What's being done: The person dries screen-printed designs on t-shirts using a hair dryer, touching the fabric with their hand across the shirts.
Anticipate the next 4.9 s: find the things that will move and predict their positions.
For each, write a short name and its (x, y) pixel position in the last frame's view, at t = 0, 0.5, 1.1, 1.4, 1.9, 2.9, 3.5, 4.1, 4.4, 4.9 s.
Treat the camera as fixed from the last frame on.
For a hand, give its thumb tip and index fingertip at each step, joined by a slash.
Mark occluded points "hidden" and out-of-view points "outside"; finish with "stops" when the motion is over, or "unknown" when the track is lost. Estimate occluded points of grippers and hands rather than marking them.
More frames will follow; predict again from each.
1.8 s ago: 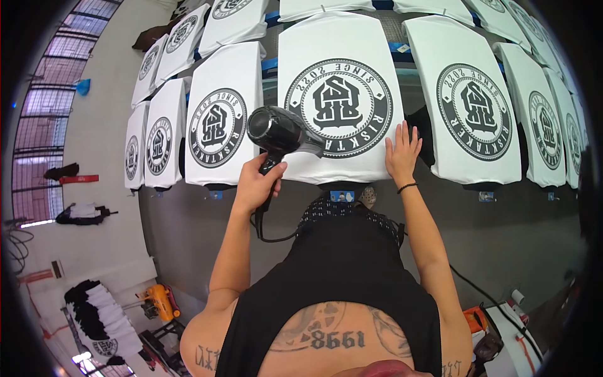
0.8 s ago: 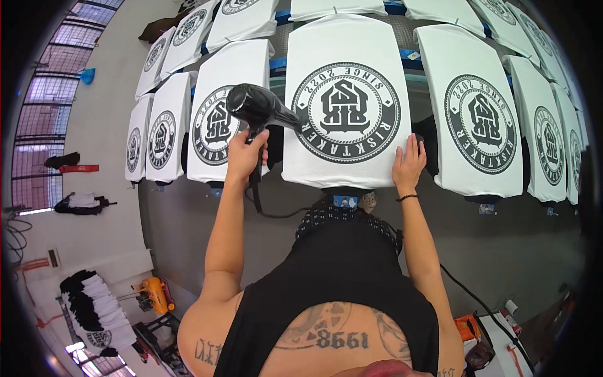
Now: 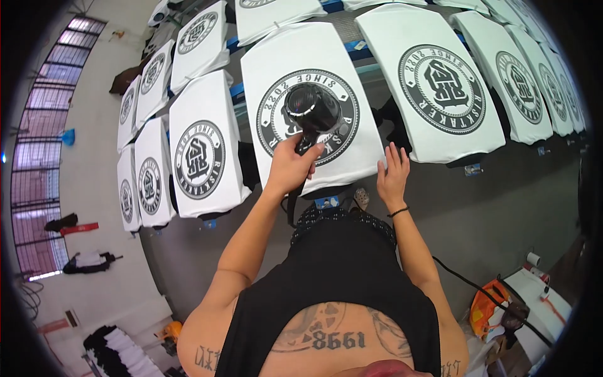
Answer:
black hair dryer: (313, 111) (323, 58) (300, 119) (249, 147) (219, 90) (315, 56) (319, 109) (230, 143) (217, 101) (263, 44)
left hand: (322, 146)/(317, 147) (333, 88)/(327, 94) (310, 153)/(305, 152) (260, 174)/(258, 174) (233, 106)/(233, 115) (318, 83)/(314, 89) (322, 143)/(314, 139) (243, 164)/(242, 170) (231, 119)/(231, 129) (269, 63)/(266, 71)
right hand: (380, 162)/(388, 147) (388, 174)/(395, 161) (363, 146)/(366, 129) (342, 134)/(348, 112) (337, 134)/(346, 110) (343, 129)/(349, 112) (371, 135)/(373, 123) (336, 133)/(343, 111) unknown

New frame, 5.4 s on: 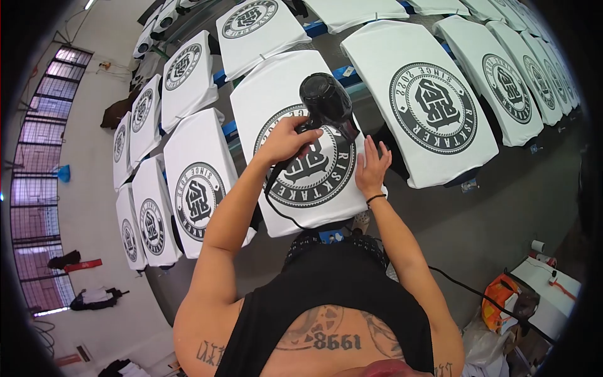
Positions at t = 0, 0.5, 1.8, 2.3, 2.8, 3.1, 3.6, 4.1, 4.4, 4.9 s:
black hair dryer: (326, 103) (227, 119) (279, 144) (233, 148) (272, 126) (258, 153) (255, 136) (321, 157) (408, 128) (470, 94)
black power cord: (471, 289) (471, 289) (471, 289) (471, 289) (471, 289) (471, 289) (471, 289) (471, 289) (539, 273) (571, 210)
left hand: (320, 131)/(314, 135) (240, 135)/(239, 145) (288, 177)/(287, 175) (246, 171)/(247, 175) (282, 155)/(279, 160) (270, 183)/(270, 183) (263, 158)/(263, 161) (325, 185)/(320, 188) (412, 165)/(403, 165) (468, 117)/(461, 119)
right hand: (355, 156)/(362, 140) (337, 168)/(347, 145) (351, 196)/(360, 177) (334, 164)/(343, 144) (340, 163)/(347, 145) (340, 166)/(347, 148) (366, 202)/(372, 209) (517, 272)/(521, 286) unknown

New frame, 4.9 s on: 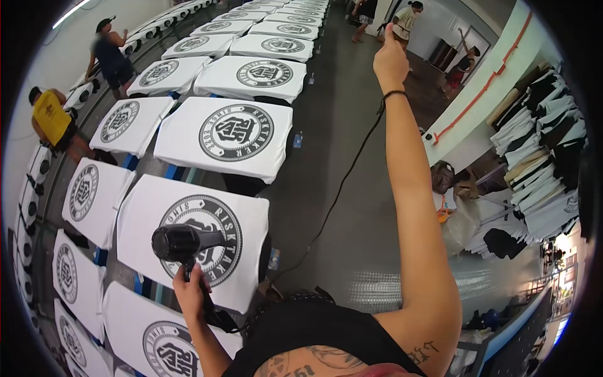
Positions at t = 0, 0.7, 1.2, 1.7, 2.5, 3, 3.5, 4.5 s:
black hair dryer: (181, 244) (164, 189) (181, 187) (190, 202) (189, 202) (191, 211) (176, 195) (185, 198)
black power cord: (369, 135) (353, 139) (355, 117) (381, 96) stops
left hand: (196, 264)/(196, 268) (175, 203)/(177, 212) (193, 203)/(192, 211) (205, 219)/(205, 226) (203, 217)/(203, 224) (206, 225)/(206, 233) (193, 210)/(193, 217) (202, 214)/(203, 222)
right hand: (387, 46)/(390, 25) (357, 89)/(366, 69) (349, 108)/(358, 91) (491, 158)/(484, 143) (295, 145)/(289, 138) (271, 205)/(264, 193) (283, 162)/(272, 154) (433, 102)/(429, 90)

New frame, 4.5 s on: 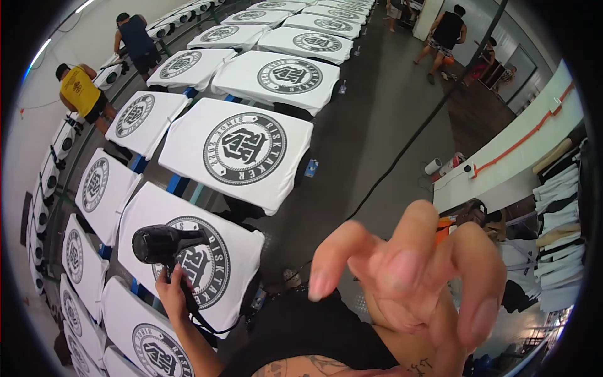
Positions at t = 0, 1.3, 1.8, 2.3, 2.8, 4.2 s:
right hand: outside/(457, 360) (526, 316)/(504, 337) (535, 289)/(513, 296) (548, 286)/(523, 299) (515, 260)/(476, 284) (324, 182)/(310, 189)

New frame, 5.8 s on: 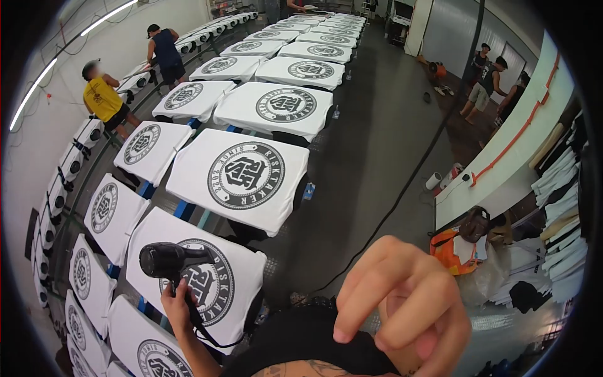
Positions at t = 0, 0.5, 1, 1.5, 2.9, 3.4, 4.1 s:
black hair dryer: (168, 261) (170, 261) (171, 262) (168, 264) (169, 260) (168, 259) (163, 244)
left hand: (181, 280)/(184, 284) (182, 278)/(184, 285) (184, 280)/(186, 286) (180, 283)/(183, 288) (182, 278)/(185, 286) (181, 277)/(184, 284) (179, 263)/(180, 269)
right hand: outside outside (449, 312)/(515, 293) (441, 303)/(468, 289) (438, 262)/(442, 266) (378, 279)/(387, 270) (262, 262)/(266, 259)

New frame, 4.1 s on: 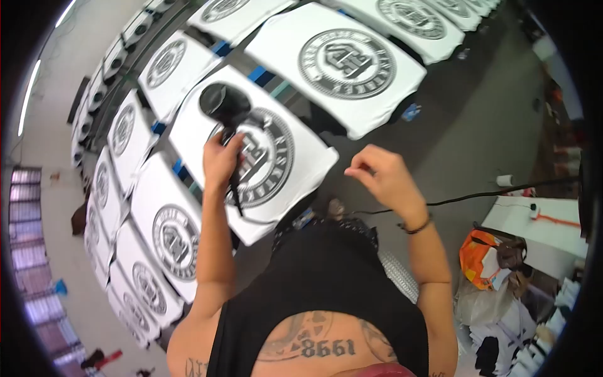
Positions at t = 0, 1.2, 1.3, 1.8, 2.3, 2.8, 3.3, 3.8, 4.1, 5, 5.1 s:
black hair dryer: (226, 107) (227, 128) (225, 128) (304, 95) (316, 97) (228, 136) (226, 120) (225, 122) (227, 153) (185, 200) (186, 197)
left hand: (239, 135)/(238, 141) (240, 159)/(237, 160) (239, 159)/(236, 162) (299, 135)/(292, 144) (306, 134)/(301, 140) (240, 164)/(239, 168) (241, 149)/(238, 155) (241, 148)/(240, 155) (241, 180)/(241, 187) (201, 219)/(202, 225) (203, 215)/(204, 221)
right hand: (351, 173)/(356, 170) (501, 198)/(453, 90) unknown

